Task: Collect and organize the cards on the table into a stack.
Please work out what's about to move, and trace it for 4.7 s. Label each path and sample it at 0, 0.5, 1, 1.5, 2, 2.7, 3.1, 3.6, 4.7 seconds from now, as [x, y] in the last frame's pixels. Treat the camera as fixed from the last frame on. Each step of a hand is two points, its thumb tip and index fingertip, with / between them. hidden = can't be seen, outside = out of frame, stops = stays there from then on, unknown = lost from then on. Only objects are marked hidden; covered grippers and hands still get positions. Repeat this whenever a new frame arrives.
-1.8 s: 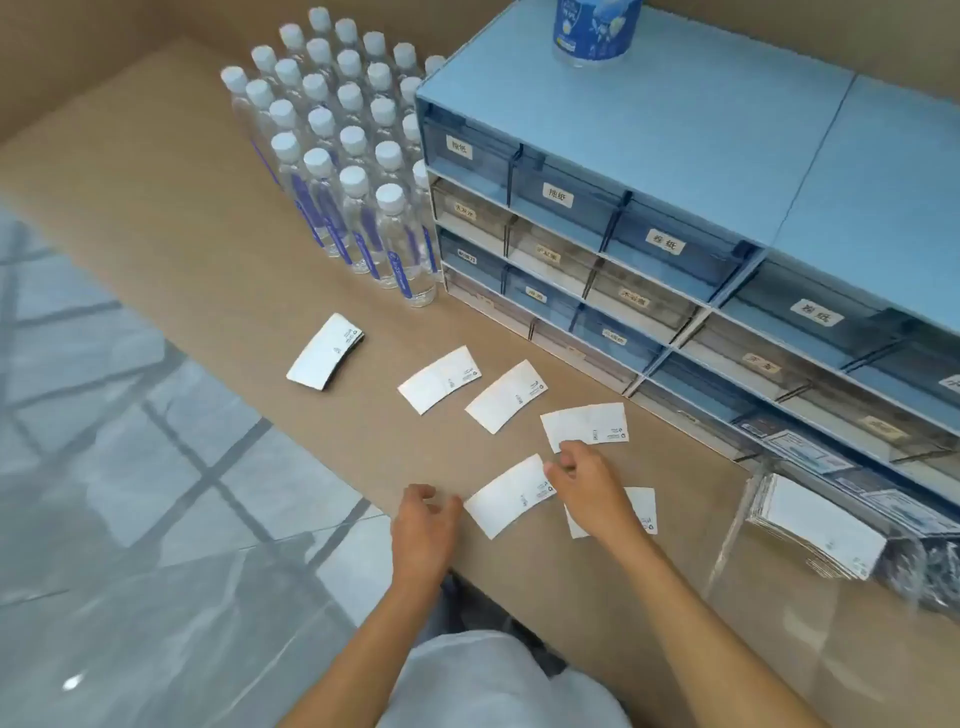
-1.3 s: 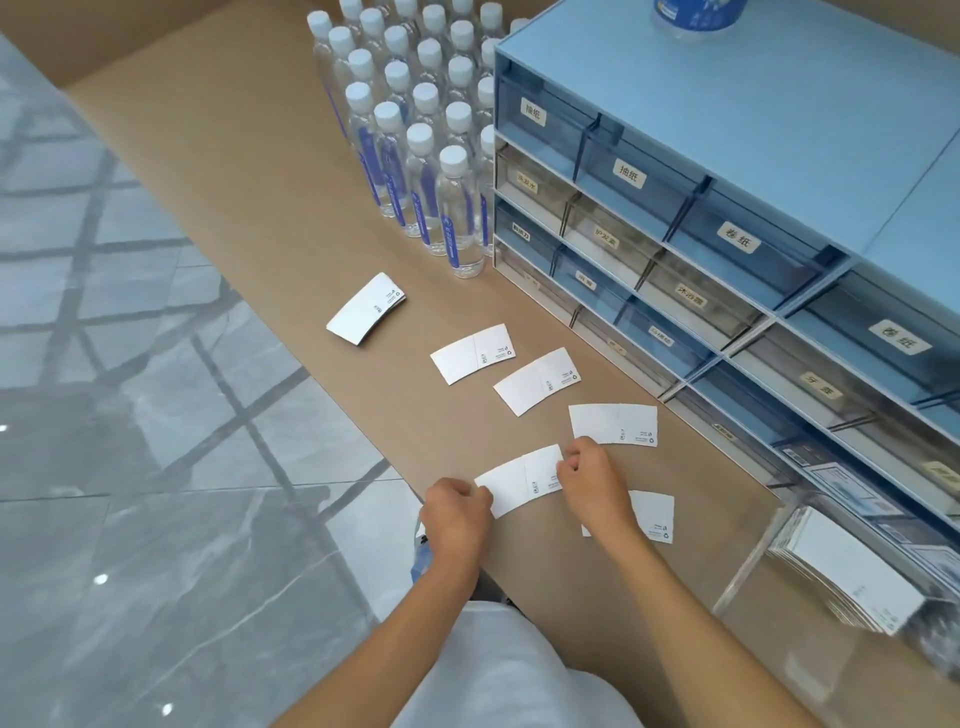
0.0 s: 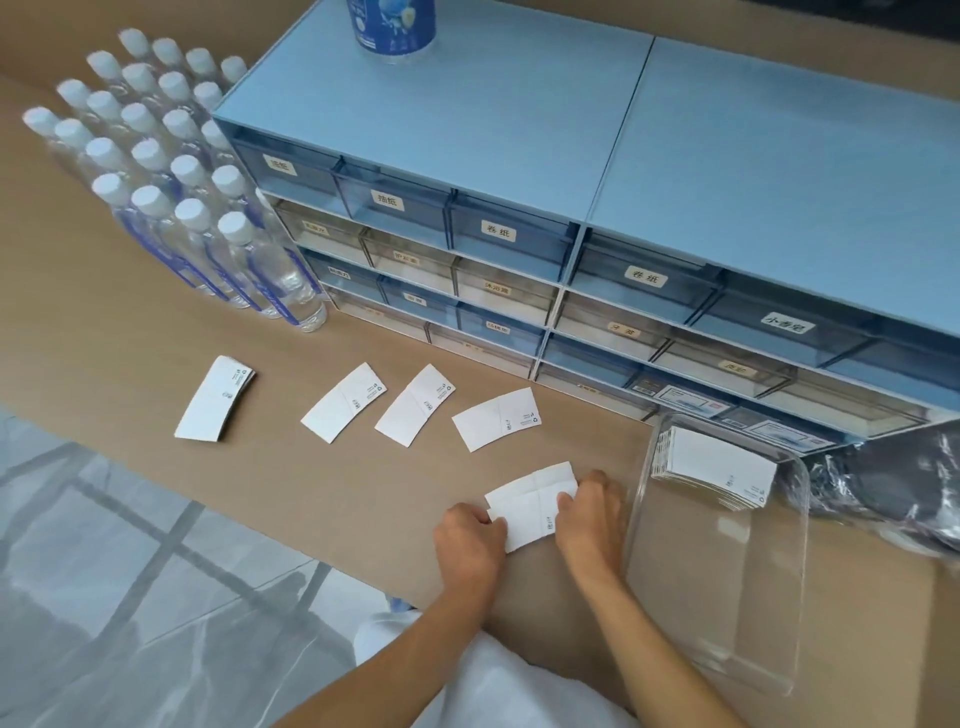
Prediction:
white curved card: [533, 513] [536, 509] [531, 502] [497, 434] [483, 410] [478, 418] [461, 450] [426, 444] [420, 414]
white curved card: [530, 483] [529, 478] [523, 470] [487, 403] [473, 380] [467, 386] [446, 420] hidden hidden
white curved card: [497, 419] [497, 419] [497, 419] [497, 419] [497, 419] [482, 440] [465, 476] hidden hidden
white curved card: [414, 404] [414, 404] [414, 404] [414, 404] [414, 404] [414, 404] [414, 404] [414, 404] [439, 434]
left hand: [499, 524]/[495, 525] [503, 518]/[499, 519] [492, 510]/[493, 514] [462, 444]/[460, 450] [451, 422]/[448, 425] [445, 426]/[443, 435] [430, 460]/[421, 467] [404, 464]/[396, 472] [400, 436]/[400, 440]
right hand: [570, 498]/[583, 490] [568, 495]/[584, 487] [558, 491]/[565, 488] [525, 423]/[526, 420] [509, 397]/[517, 389] [504, 408]/[511, 397] [488, 438]/[493, 443] [453, 420]/[461, 419] [447, 397]/[450, 403]

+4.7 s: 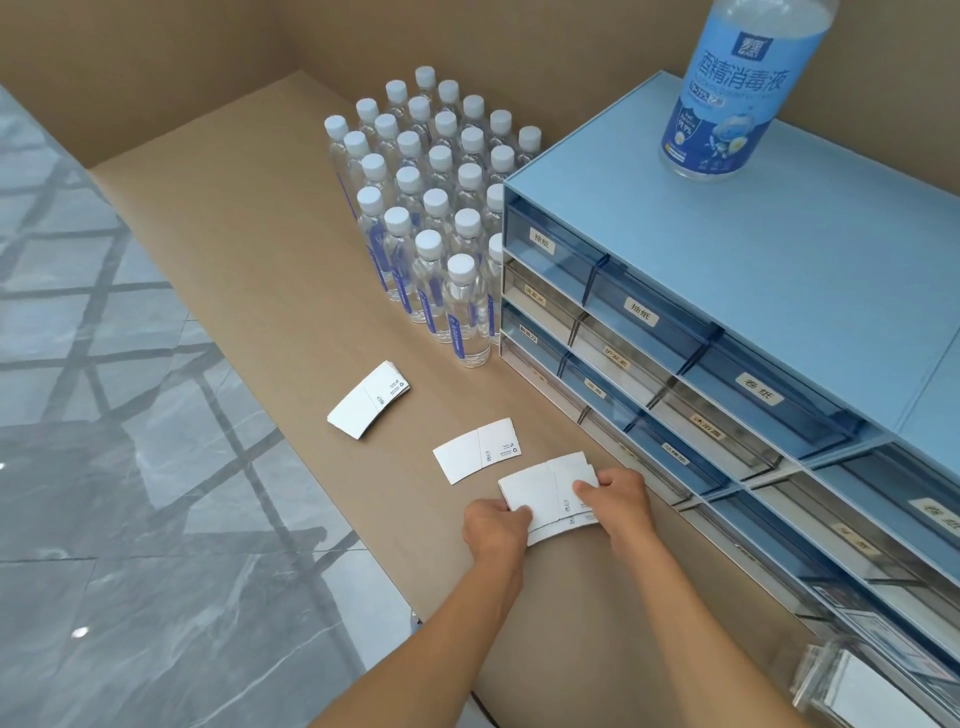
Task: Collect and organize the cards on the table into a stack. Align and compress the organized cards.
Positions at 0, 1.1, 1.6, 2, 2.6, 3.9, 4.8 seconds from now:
white curved card: [549, 497] [465, 438] [465, 431] [486, 440] [574, 534] [604, 591] [602, 590]
left hand: [523, 513]/[523, 518] [436, 450]/[429, 455] [434, 438]/[428, 442] [463, 446]/[449, 447] [543, 525]/[539, 515] [571, 574]/[584, 557] [573, 576]/[579, 538]
right hand: [580, 490]/[580, 497] [488, 425]/[498, 434] [488, 422]/[501, 410] [512, 441]/[522, 446] [603, 563]/[603, 569] [626, 633]/[645, 613] [611, 629]/[652, 599]

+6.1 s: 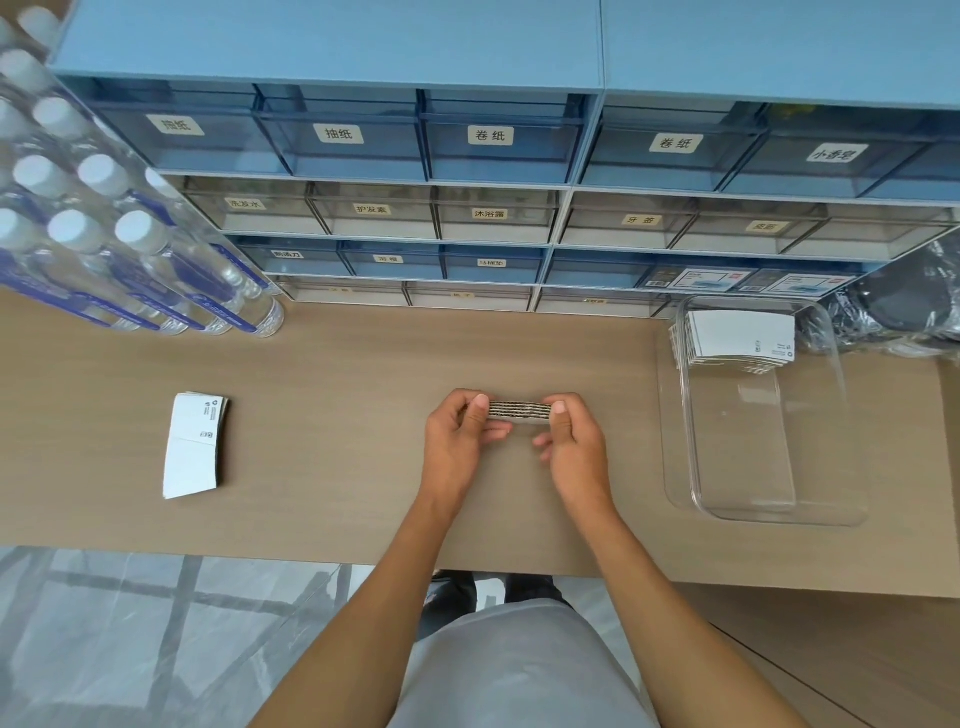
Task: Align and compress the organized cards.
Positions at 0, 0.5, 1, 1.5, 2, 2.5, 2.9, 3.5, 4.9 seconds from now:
white curved card: [519, 413] [521, 411] [506, 413] [394, 442] [236, 459] [156, 445] [159, 443] [183, 433] [532, 379]
small stack of white cards: [195, 444] [195, 444] [195, 444] [195, 444] [195, 444] [195, 444] [195, 444] [220, 448] [532, 369]
left hand: [481, 398]/[493, 407] [495, 402]/[494, 402] [482, 426]/[458, 402] [374, 453]/[354, 472] [214, 479]/[210, 507] [142, 468]/[151, 494] [146, 467]/[151, 496] [174, 447]/[190, 462] [516, 402]/[501, 362]
right hand: [560, 403]/[539, 409] [555, 401]/[542, 407] [531, 420]/[537, 396] [415, 424]/[418, 400] [250, 441]/[247, 416] [152, 428]/[173, 407] [164, 425]/[170, 402] [197, 418]/[207, 417] [550, 404]/[561, 368]

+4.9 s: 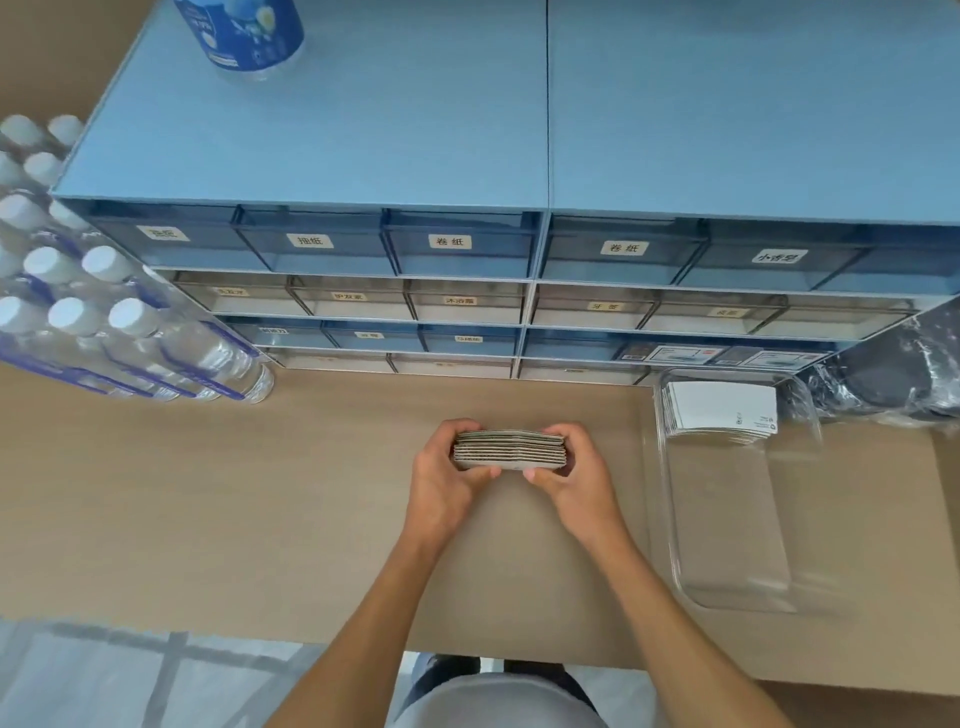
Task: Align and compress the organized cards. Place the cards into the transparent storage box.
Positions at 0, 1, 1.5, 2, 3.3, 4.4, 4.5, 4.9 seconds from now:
white curved card: [510, 452] [511, 454] [505, 456] [505, 453] [518, 448] [781, 482] [767, 480] [730, 467]
small stack of white cards: [510, 441] [510, 445] [504, 447] [505, 444] [520, 424] [784, 482] [770, 480] [732, 467]
left hand: [495, 475]/[480, 434] [501, 455]/[482, 426] [482, 434]/[489, 440] [478, 431]/[493, 441] [514, 463]/[491, 395] [807, 501]/[788, 500] [791, 495]/[778, 503] [746, 474]/[742, 491]
right hand: [528, 478]/[539, 441] [537, 435]/[531, 430] [547, 435]/[530, 440] [545, 432]/[528, 436] [531, 463]/[553, 425] [790, 490]/[757, 494] [771, 486]/[750, 498] [732, 466]/[729, 490]

